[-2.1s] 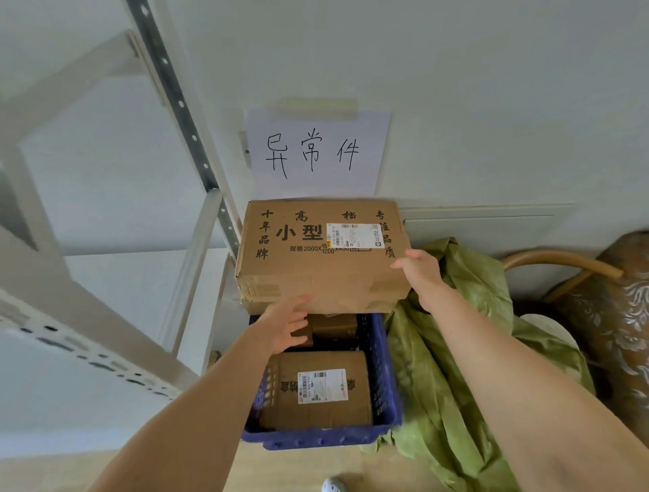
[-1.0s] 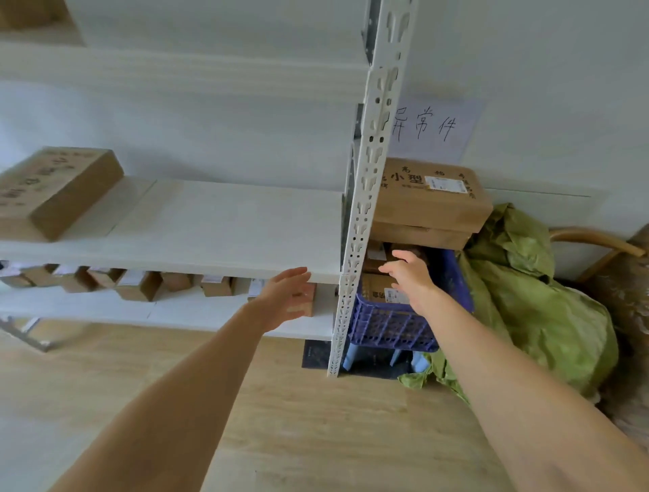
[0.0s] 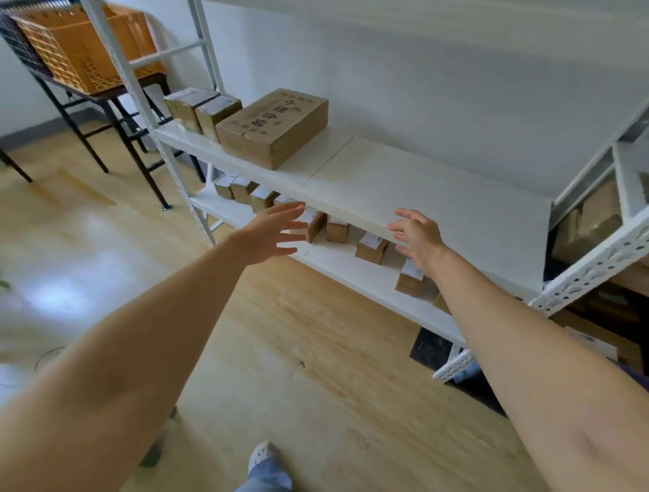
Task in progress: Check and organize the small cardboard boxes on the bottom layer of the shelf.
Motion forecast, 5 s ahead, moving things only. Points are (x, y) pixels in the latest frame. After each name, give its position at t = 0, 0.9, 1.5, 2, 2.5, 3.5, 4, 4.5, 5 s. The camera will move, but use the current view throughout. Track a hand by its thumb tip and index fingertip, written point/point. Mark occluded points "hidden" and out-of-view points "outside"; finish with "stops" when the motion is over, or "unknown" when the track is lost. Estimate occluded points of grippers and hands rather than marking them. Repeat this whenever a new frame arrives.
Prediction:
small dented cardboard box with red-marked label: (225, 186) (225, 186) (225, 186) (225, 186) (225, 186) (218, 189) (207, 200) (193, 229) (187, 253)
left hand: (303, 210)/(306, 207) (183, 166)/(187, 168) (156, 158)/(161, 162) (144, 157)/(150, 158) (189, 181)/(193, 181) (213, 186)/(217, 189) (202, 201)/(204, 202) (188, 230)/(192, 233) (186, 255)/(190, 254)
right hand: (391, 228)/(391, 212) (241, 173)/(244, 167) (203, 171)/(209, 168) (177, 168)/(187, 167) (202, 189)/(212, 189) (217, 202)/(221, 195) (209, 206)/(217, 202) (200, 236)/(208, 230) (176, 254)/(198, 257)

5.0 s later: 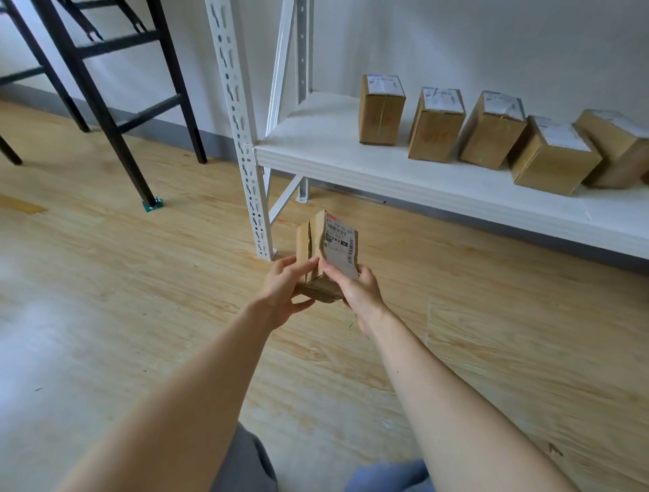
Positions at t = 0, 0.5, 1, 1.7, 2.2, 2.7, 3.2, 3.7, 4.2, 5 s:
small dented cardboard box with red-marked label: (328, 256) (322, 257) (323, 257) (333, 260) (338, 254) (340, 258) (328, 273) (329, 279) (329, 277) (337, 269)
left hand: (322, 262)/(310, 261) (305, 249)/(320, 276) (327, 266)/(302, 263) (307, 258)/(319, 263) (312, 257)/(321, 253) (328, 255)/(329, 269) (328, 249)/(323, 284) (310, 290)/(303, 269) (322, 279)/(323, 277) (322, 272)/(325, 276)
right hand: (315, 261)/(337, 265) (336, 255)/(324, 264) (348, 264)/(342, 251) (357, 264)/(343, 266) (356, 258)/(356, 249) (367, 247)/(340, 259) (357, 249)/(337, 267) (332, 290)/(329, 283) (341, 284)/(332, 281) (347, 266)/(339, 266)

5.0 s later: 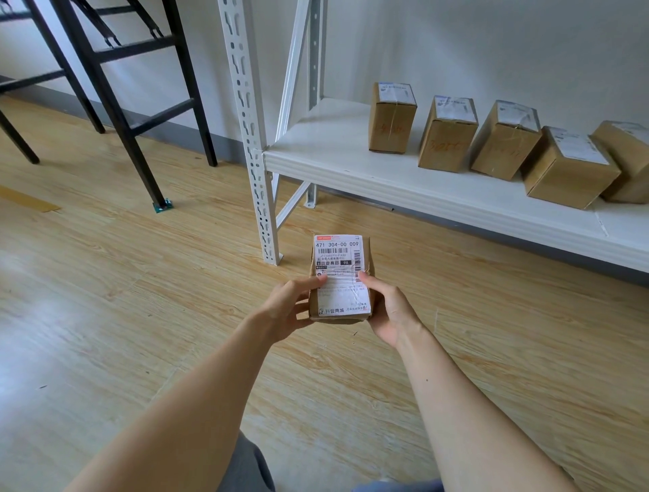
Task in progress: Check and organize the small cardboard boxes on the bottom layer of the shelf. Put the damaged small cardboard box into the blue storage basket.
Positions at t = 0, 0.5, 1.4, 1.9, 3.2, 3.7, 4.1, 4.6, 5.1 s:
small dented cardboard box with red-marked label: (342, 278) (339, 276) (427, 81) outside hidden hidden hidden outside outside
left hand: (327, 281)/(329, 285) (327, 279)/(325, 282) (415, 69)/(406, 95) unknown
right hand: (352, 276)/(344, 275) (349, 277)/(347, 279) (456, 77)/(431, 112) unknown

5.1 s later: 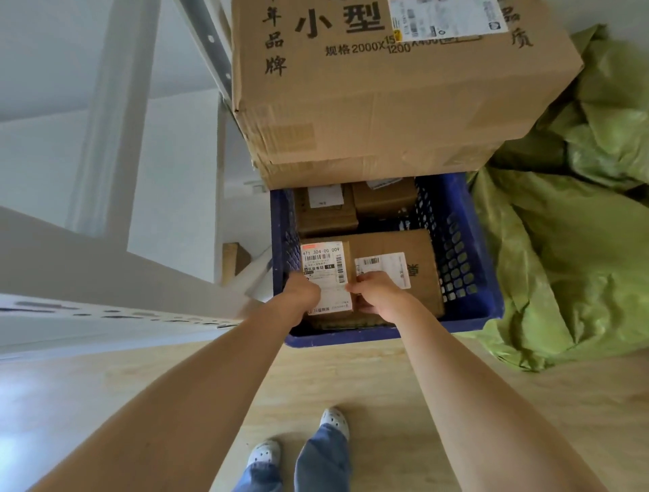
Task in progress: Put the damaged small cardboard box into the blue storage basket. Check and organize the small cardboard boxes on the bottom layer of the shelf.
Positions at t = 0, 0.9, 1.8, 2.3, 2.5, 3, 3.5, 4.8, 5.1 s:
left hand: (306, 289)/(305, 275) (279, 330)/(280, 294) outside outside outside outside outside outside outside
right hand: (347, 288)/(347, 285) (344, 310)/(357, 293) outside outside outside outside outside outside outside

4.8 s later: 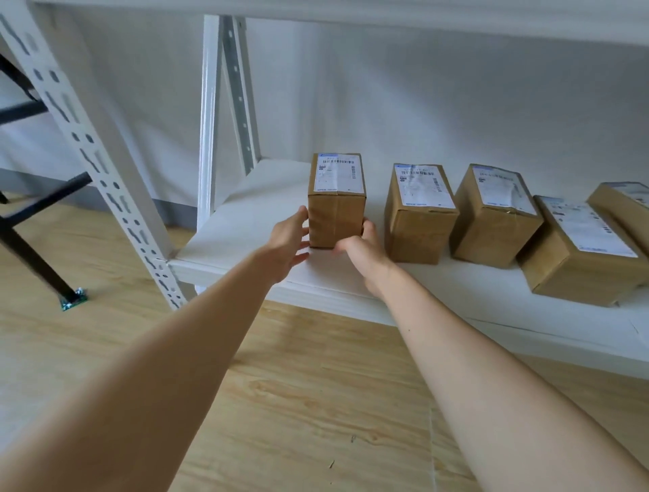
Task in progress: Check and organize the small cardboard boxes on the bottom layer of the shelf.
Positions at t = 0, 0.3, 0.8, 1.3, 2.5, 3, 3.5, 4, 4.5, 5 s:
small taped cardboard box with blue-marked label: (337, 201) (335, 224) (332, 271) (346, 395) outside outside outside outside outside outside
left hand: (305, 208)/(317, 218) (299, 207)/(310, 236) (306, 265)/(305, 265) (318, 390)/(313, 368) outside/(320, 468) outside/(319, 463) outside/(307, 456) outside/(300, 466) outside/(289, 471) outside
right hand: (334, 250)/(353, 224) (334, 277)/(350, 245) (331, 331)/(352, 279) (327, 464)/(381, 376) outside/(381, 486) outside outside/(379, 487) outside outside outside/(393, 463)

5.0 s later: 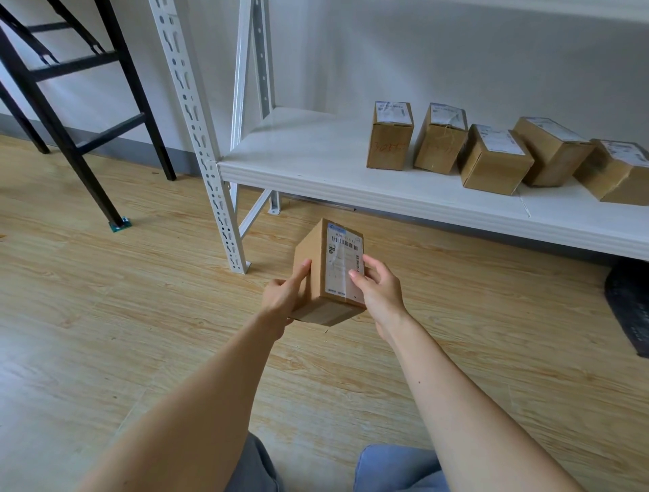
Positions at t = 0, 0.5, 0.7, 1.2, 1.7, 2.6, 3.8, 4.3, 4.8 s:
small taped cardboard box with blue-marked label: (330, 272) (342, 272) (342, 267) (337, 264) (334, 266) (343, 268) (347, 284) (351, 283) (338, 279)
left hand: (309, 261)/(296, 283) (302, 270)/(311, 268) (312, 270)/(325, 283) (308, 261)/(323, 268) (327, 262)/(302, 264) (316, 258)/(326, 272) (350, 268)/(329, 283) (337, 249)/(340, 268) (338, 265)/(327, 286)
right hand: (350, 272)/(361, 254) (352, 262)/(351, 272) (363, 257)/(349, 269) (361, 256)/(354, 260) (363, 259)/(347, 272) (365, 262)/(352, 271) (347, 264)/(341, 272) (379, 252)/(346, 263) (339, 259)/(341, 275)

